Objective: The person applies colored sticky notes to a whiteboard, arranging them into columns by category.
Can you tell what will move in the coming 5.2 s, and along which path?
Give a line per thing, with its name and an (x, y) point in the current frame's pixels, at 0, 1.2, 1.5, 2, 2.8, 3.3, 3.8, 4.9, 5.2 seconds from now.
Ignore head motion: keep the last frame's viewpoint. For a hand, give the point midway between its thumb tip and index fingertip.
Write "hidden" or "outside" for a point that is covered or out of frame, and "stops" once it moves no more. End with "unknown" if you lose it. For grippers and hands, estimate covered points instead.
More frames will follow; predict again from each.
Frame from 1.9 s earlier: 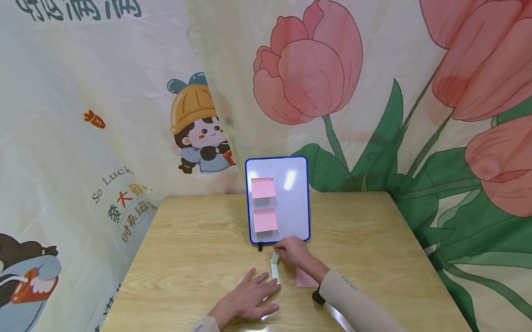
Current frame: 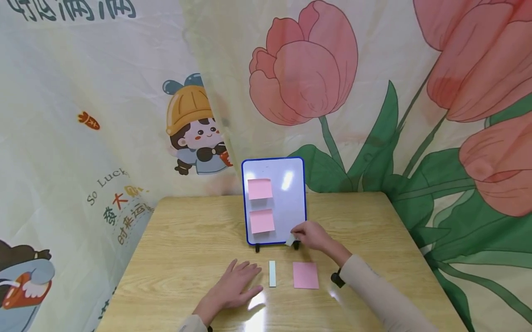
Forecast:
narrow pale green sticky note: (290, 240) (287, 181) (286, 183) (285, 185) (286, 184) hidden hidden (286, 185) (286, 188)
left hand: (260, 278) (251, 266) (252, 265) (259, 245) (287, 193) (289, 189) (291, 188) (290, 192) (289, 197)
right hand: (291, 235) (289, 179) (287, 186) (284, 194) (283, 197) (285, 197) (285, 198) (283, 212) (286, 215)

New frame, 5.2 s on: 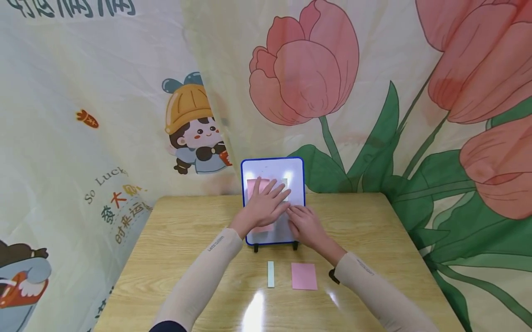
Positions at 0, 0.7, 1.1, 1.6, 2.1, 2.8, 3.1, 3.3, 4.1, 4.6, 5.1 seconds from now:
left hand: (288, 198) (240, 227) (224, 251) (229, 263) (232, 266) (244, 274) (249, 278) (250, 279) (256, 283) (261, 285) (265, 285)
right hand: (285, 215) (315, 229) (324, 240) (320, 250) (308, 256) (268, 280) (266, 285) (269, 289) (268, 278) stops

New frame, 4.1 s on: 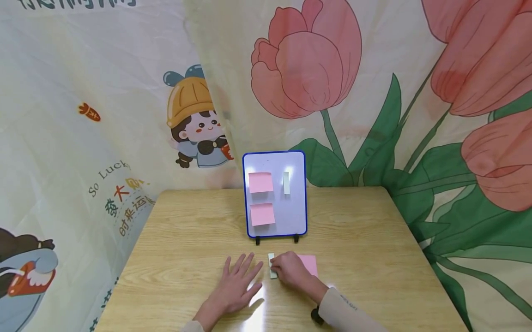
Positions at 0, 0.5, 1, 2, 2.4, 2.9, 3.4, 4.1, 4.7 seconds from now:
narrow pale green sticky note: hidden hidden hidden (271, 271) (270, 268) (271, 265) (272, 260) (280, 247) (310, 240)
left hand: (258, 275) (262, 276) (267, 276) (268, 279) stops
right hand: (270, 270) (269, 270) (266, 268) (267, 268) (269, 261) (269, 255) (271, 251) (281, 240) (312, 235)

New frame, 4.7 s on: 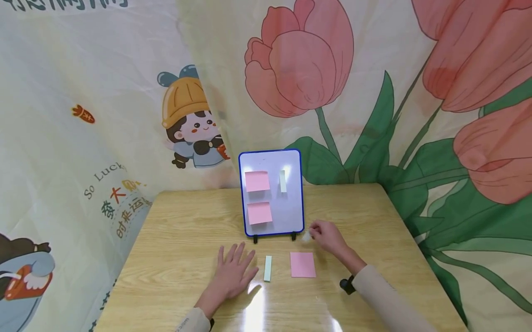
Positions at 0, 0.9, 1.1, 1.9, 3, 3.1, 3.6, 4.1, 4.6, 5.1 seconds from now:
narrow pale green sticky note: (308, 237) (307, 211) (298, 207) (284, 202) (283, 212) (283, 212) hidden hidden hidden hidden
left hand: (253, 262) (239, 250) (241, 251) (242, 254) (271, 229) (276, 226) (287, 217) stops
right hand: (309, 233) (309, 208) (299, 203) (285, 202) (281, 219) (281, 218) (286, 223) (284, 222) stops

